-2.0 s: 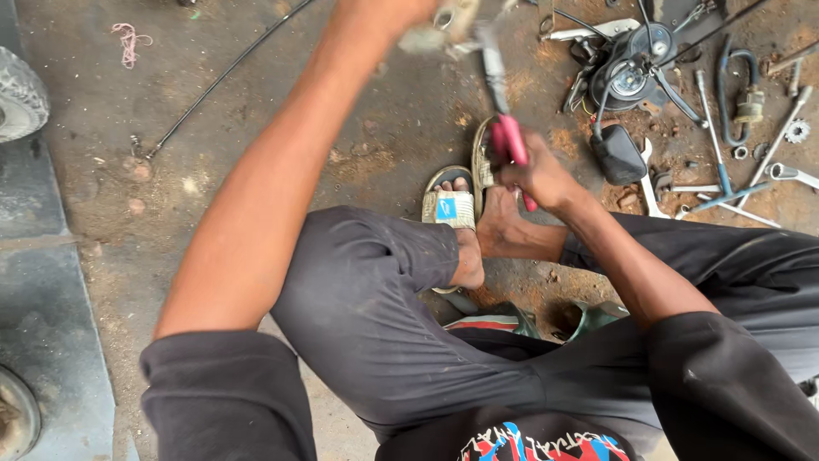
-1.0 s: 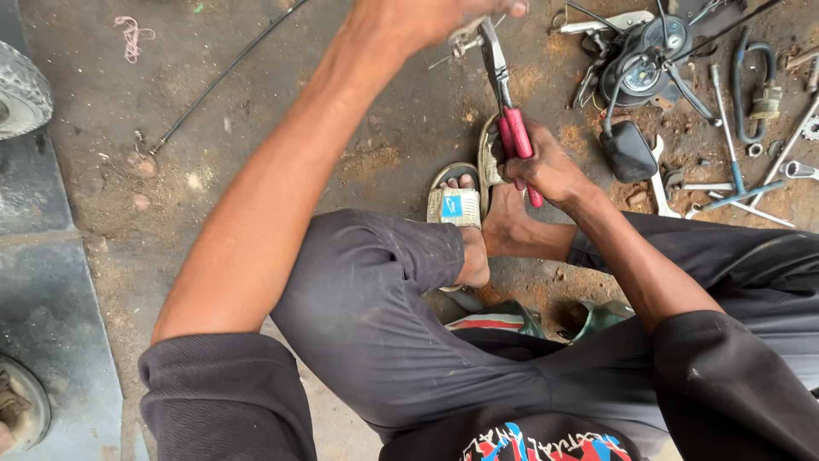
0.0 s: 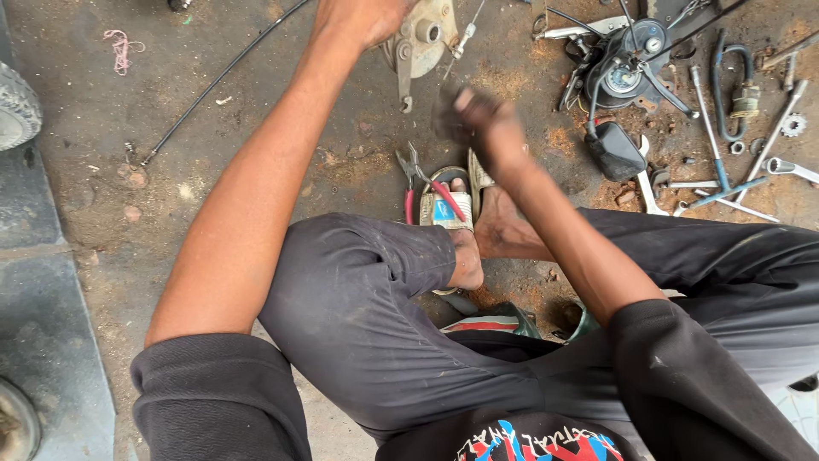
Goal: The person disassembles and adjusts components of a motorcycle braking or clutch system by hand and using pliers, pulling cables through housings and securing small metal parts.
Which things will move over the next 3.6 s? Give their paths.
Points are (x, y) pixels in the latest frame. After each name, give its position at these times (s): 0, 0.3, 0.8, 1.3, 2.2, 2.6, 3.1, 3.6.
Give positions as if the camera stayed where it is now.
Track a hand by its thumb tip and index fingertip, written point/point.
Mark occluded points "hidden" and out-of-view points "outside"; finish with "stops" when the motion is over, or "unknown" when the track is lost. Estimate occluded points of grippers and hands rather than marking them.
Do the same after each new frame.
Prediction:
brake cable with metal adjuster: (467, 35) (470, 35) (485, 31) (478, 29) (477, 33) stops
left hand: outside outside/(401, 6) (443, 6)/(415, 12) (435, 6)/(413, 11) (459, 12)/outside (459, 14)/(417, 1) (465, 20)/outside (462, 20)/outside
right hand: (462, 100)/(449, 96) (468, 59)/(451, 62) (475, 56)/(473, 63) (471, 58)/(468, 62) (466, 62)/(472, 63) (482, 72)/(476, 66) (471, 69)/(459, 67) (467, 63)/(467, 65)

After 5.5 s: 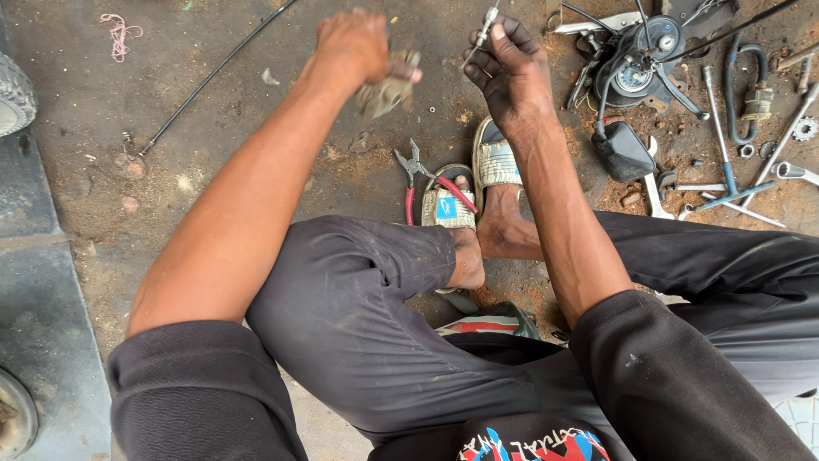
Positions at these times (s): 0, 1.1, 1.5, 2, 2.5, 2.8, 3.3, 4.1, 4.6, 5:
round metal brake plate with lever: (388, 85) (389, 141) (415, 143) stops
brake cable with metal adjuster: (489, 20) (489, 12) outside (491, 22) (555, 7) outside outside outside outside (552, 0)
left hand: (424, 76)/(383, 34) (370, 150)/(376, 136) (421, 108)/(429, 91) (452, 50)/(452, 42) (485, 19)/(487, 12) (506, 15)/(505, 8) (504, 9)/(508, 4) (538, 27)/(536, 12) (538, 27)/outside (521, 34)/outside
right hand: (496, 29)/(492, 25) (495, 12)/(500, 6) (489, 8)/(494, 1) (486, 35)/(492, 12) (536, 26)/outside (551, 21)/outside (553, 12)/outside (570, 4)/outside (550, 8)/outside (538, 15)/outside

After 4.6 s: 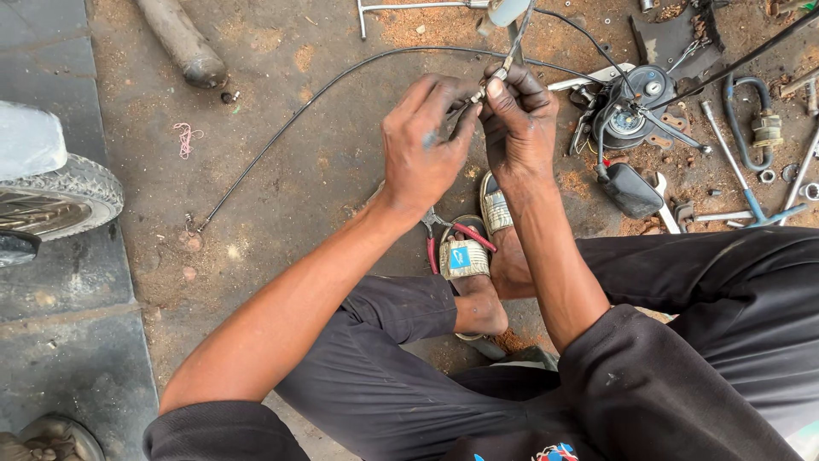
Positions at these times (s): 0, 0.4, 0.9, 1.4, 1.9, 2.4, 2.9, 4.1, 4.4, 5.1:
brake cable with metal adjuster: (499, 76) (493, 79) (490, 83) (489, 85) (489, 83) (486, 84) stops
left hand: (474, 107)/(470, 87) (470, 110)/(464, 80) (467, 104)/(472, 122) (466, 115)/(461, 106) (468, 114)/(453, 110) (477, 121)/(458, 91) (474, 109)/(474, 120) (463, 106)/(464, 117) stops
right hand: (493, 85)/(495, 71) (485, 92)/(489, 76) (483, 95)/(486, 80) (480, 95)/(484, 82) (479, 95)/(484, 82) (479, 94)/(483, 81) (482, 96)/(487, 85) (478, 101)/(480, 85) stops

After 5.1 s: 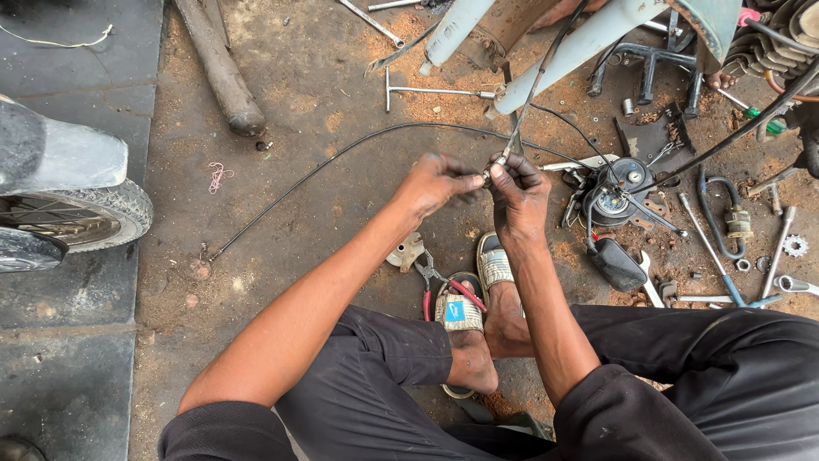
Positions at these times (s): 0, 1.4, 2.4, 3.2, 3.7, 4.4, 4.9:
brake cable with metal adjuster: (500, 160) (499, 159) (490, 160) (495, 158) (448, 122) (484, 85) (484, 85)
thick black cable: (749, 127) (749, 127) (749, 127) (749, 127) (749, 127) (623, 110) (573, 127)
left hand: (478, 181)/(478, 182) (466, 133)/(470, 182) (483, 176)/(475, 190) (495, 183)/(481, 190) (449, 129)/(432, 134) (480, 118)/(447, 91) (554, 119)/(549, 136)
right hand: (494, 171)/(498, 157) (493, 170)/(496, 157) (486, 169)/(488, 160) (500, 163)/(500, 174) (615, 131)/(620, 128) (571, 170)/(603, 162) (546, 168)/(529, 178)

